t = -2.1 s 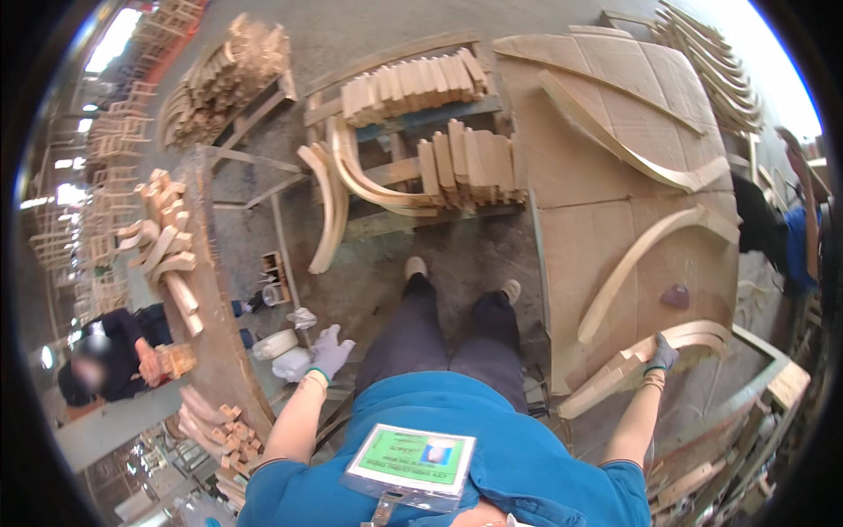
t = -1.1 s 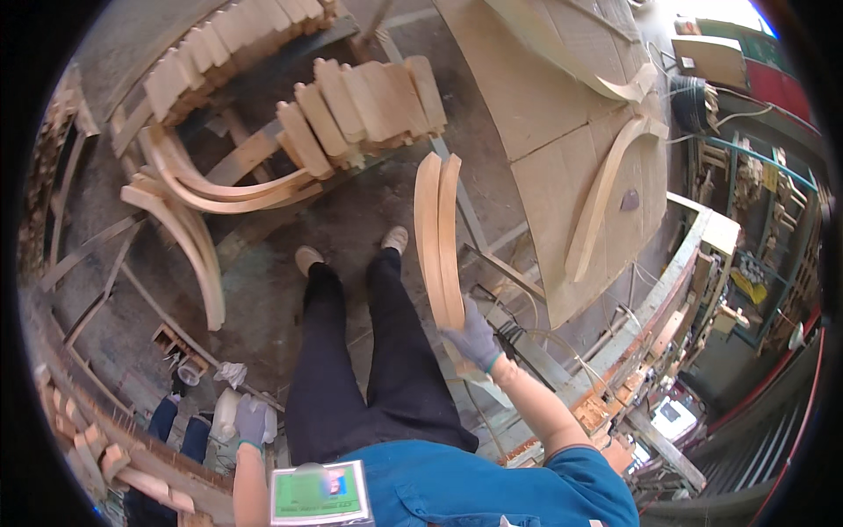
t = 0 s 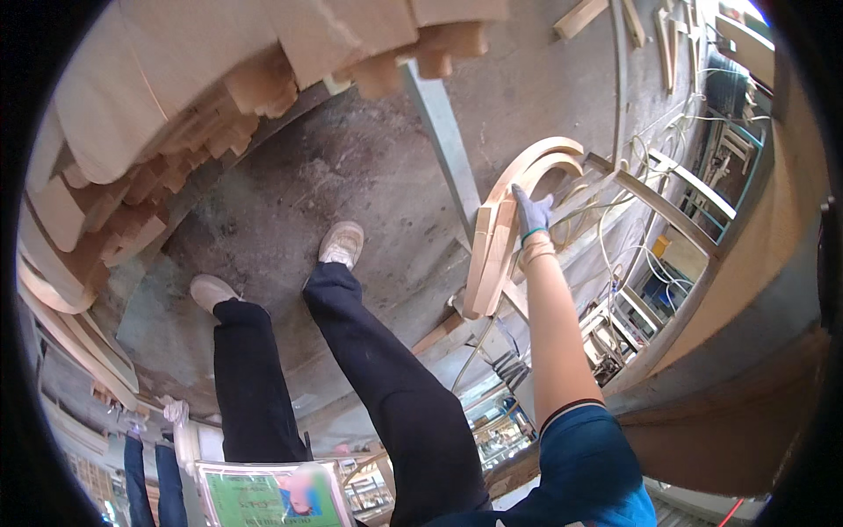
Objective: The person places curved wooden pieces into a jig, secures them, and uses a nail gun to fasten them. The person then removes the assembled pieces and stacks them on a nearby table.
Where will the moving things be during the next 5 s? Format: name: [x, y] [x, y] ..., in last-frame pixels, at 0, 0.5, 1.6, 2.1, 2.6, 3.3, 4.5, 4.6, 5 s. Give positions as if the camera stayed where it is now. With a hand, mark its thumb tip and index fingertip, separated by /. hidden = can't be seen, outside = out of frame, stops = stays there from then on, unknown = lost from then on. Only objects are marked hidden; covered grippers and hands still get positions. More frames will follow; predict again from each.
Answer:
pair of curved wooden legs: [86, 343] [86, 343] [45, 286] [58, 265] [60, 267] hidden hidden hidden hidden
left hand: [237, 261]/[221, 254] [252, 464]/[238, 453] [84, 339]/[76, 338] [86, 311]/[83, 311] [86, 306]/[84, 299] unknown
right hand: [515, 182]/[554, 192] [497, 243]/[524, 222] [70, 311]/[43, 240] [74, 295]/[54, 231] [66, 307]/[46, 242] unknown

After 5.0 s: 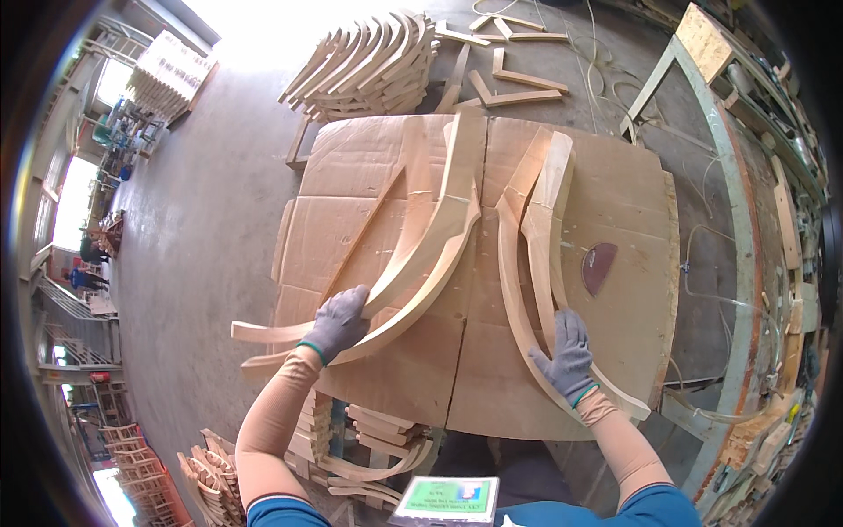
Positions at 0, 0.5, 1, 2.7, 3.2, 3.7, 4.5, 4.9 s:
pair of curved wooden legs: [543, 270] [545, 270] [545, 270] [578, 282] [588, 295] stops
pair of curved wooden legs: [411, 257] [418, 274] [418, 274] [420, 264] [401, 271] [399, 278] stops
long thin wooden strip: [369, 227] [369, 227] [302, 230] [298, 248] stops
curved wooden leg: [511, 270] [511, 270] [511, 270] [511, 270] [511, 294] [507, 331] hidden hidden
curved wooden leg: [435, 283] [435, 283] [435, 283] [460, 276] [440, 277] [436, 293] stops
left hand: [363, 315]/[362, 302] [376, 267]/[370, 256] [304, 244]/[302, 237] [434, 326]/[407, 295] [415, 344]/[403, 313] [442, 459]/[411, 441] [411, 514]/[397, 516] [412, 495]/[395, 499]
right hand: [535, 350]/[561, 312] [473, 335]/[488, 299] [481, 341]/[489, 308] [600, 332]/[618, 307] [538, 395]/[540, 362] [530, 406]/[535, 374] [403, 489]/[387, 474] [404, 471]/[396, 461]

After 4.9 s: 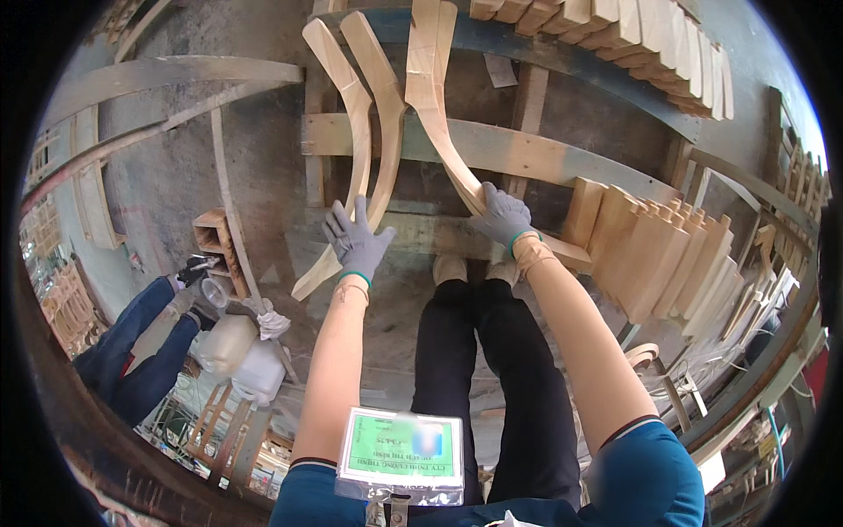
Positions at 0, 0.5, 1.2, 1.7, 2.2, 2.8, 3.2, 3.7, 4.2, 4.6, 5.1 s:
pair of curved wooden legs: [454, 165] [448, 178] outside outside [690, 441] [702, 423] [701, 424] [704, 423] [702, 420] [702, 420] [709, 413]
pair of curved wooden legs: [373, 165] [372, 166] [372, 411] [651, 495] hidden [804, 374] [798, 350] [798, 345] [785, 376] [777, 411] [777, 411]
left hand: [388, 233]/[356, 193] [383, 224]/[364, 180] [381, 429]/[359, 378] [548, 526]/[607, 477] unknown
right hand: [474, 220]/[487, 192] [469, 229]/[479, 212] outside outside [664, 469]/[667, 465] [668, 465]/[675, 463] [676, 461]/[681, 458] [670, 473]/[673, 473] [581, 514]/[579, 513] outside/[470, 526] [513, 519]/[486, 513]

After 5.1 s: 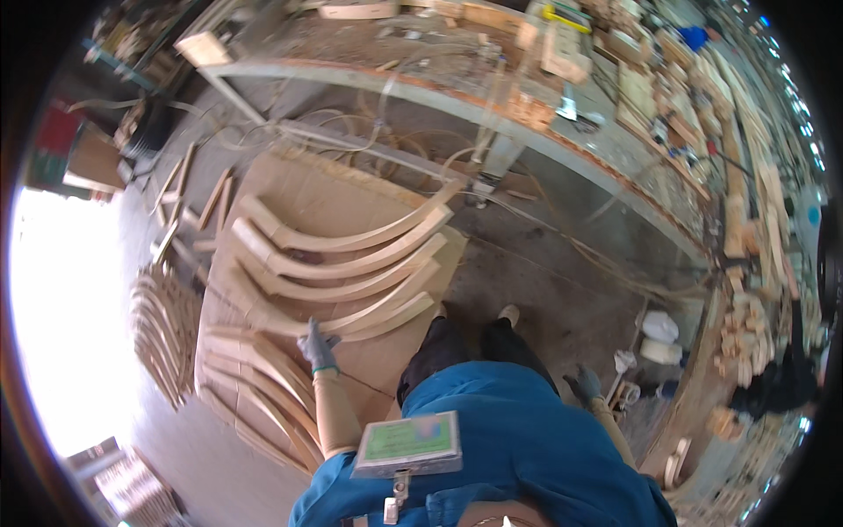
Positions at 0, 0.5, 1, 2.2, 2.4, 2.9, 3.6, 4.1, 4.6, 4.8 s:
curved wooden leg: hidden hidden hidden [320, 283] [320, 283] [312, 285] [272, 259] [329, 160] [384, 132] [293, 187]
curved wooden leg: hidden hidden hidden [286, 404] [286, 404] [286, 404] [240, 433] [283, 315] [347, 268] [334, 263]
left hand: [314, 314]/[313, 320] [327, 294]/[308, 308] [432, 331]/[406, 335] [452, 423]/[449, 429] [440, 440]/[435, 443] [325, 457]/[319, 459] [256, 438]/[242, 442] [287, 314]/[285, 311] [343, 254]/[334, 263] [299, 243]/[303, 225]
right hand: [563, 375]/[577, 361] [584, 358]/[593, 350] [619, 331]/[621, 318] [428, 278]/[407, 273] [389, 256]/[373, 246] [368, 267]/[349, 251] [350, 250]/[341, 217] [422, 187]/[412, 160] [455, 181]/[449, 153] [359, 226]/[351, 189]

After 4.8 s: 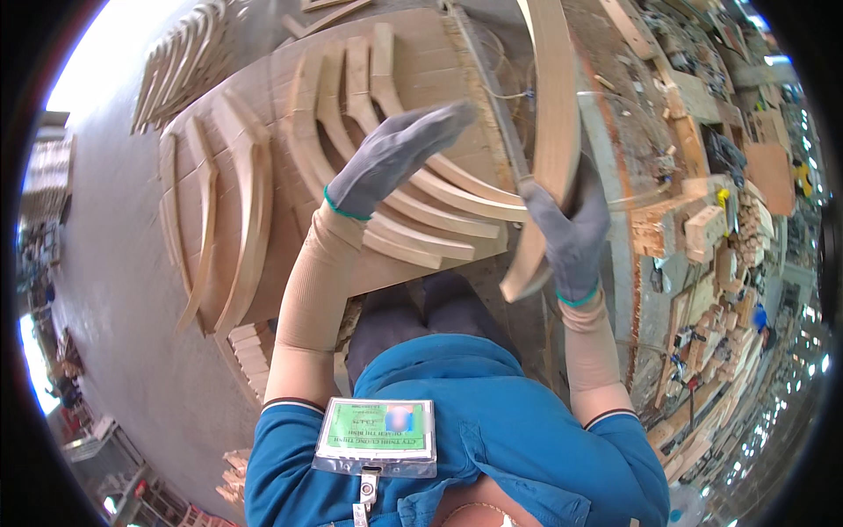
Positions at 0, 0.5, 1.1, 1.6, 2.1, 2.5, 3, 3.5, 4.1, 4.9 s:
curved wooden leg: [558, 112] [214, 191] [231, 214] [224, 237] [224, 237] [224, 237] hidden hidden hidden hidden
left hand: [431, 125]/[444, 111] [241, 184]/[225, 182] [244, 225]/[231, 220] [325, 237]/[297, 212] [447, 327]/[441, 297] [523, 342]/[533, 313] [592, 319]/[608, 297] [634, 328]/[649, 317] [682, 382]/[694, 376] [705, 391]/[716, 384]
right hand: [523, 192]/[543, 153] [375, 211]/[379, 194] [415, 263]/[421, 247] [471, 320]/[479, 304] [537, 397]/[544, 387] [541, 429]/[546, 422] [586, 402]/[591, 398] [582, 430]/[579, 429] [643, 491]/[642, 495] [678, 472]/[674, 471]

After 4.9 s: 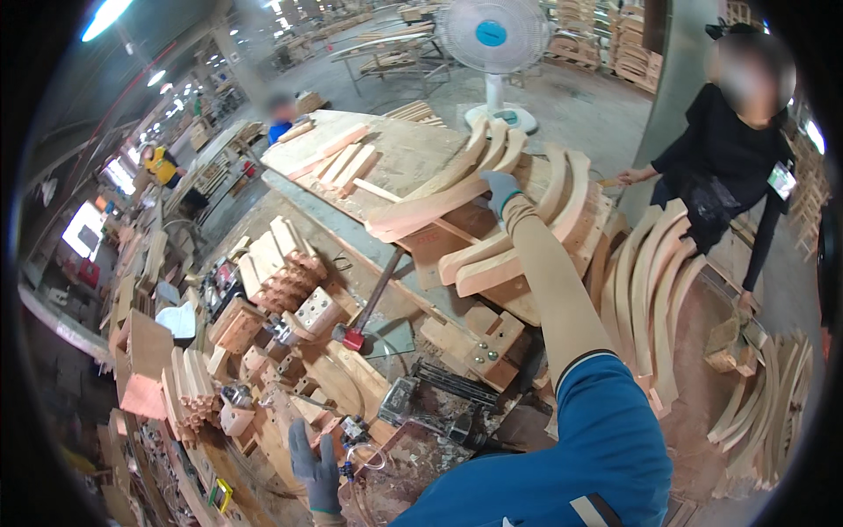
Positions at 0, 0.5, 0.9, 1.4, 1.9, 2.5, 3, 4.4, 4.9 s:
curved wooden leg: [468, 192] [399, 221] [241, 343] [273, 445] [283, 470] [286, 479] [286, 469] [289, 471] [277, 459]
curved wooden leg: [553, 240] [553, 240] [544, 240] [524, 238] [524, 297] [472, 348] [340, 374] [354, 398] [336, 401]
left hand: [323, 440]/[298, 424] [356, 352]/[322, 303] [265, 426]/[239, 394] [277, 461]/[268, 457] [287, 481]/[280, 478] [286, 488]/[285, 490] [291, 485]/[281, 483] [304, 468]/[290, 458] [247, 445]/[235, 436]
right hand: [480, 168]/[485, 167] [373, 286]/[376, 279] [551, 189]/[591, 173] [560, 168]/[565, 146] [594, 210]/[614, 168] [437, 316]/[438, 269] [324, 379]/[319, 352] [352, 403]/[330, 384] [289, 242]/[302, 224]

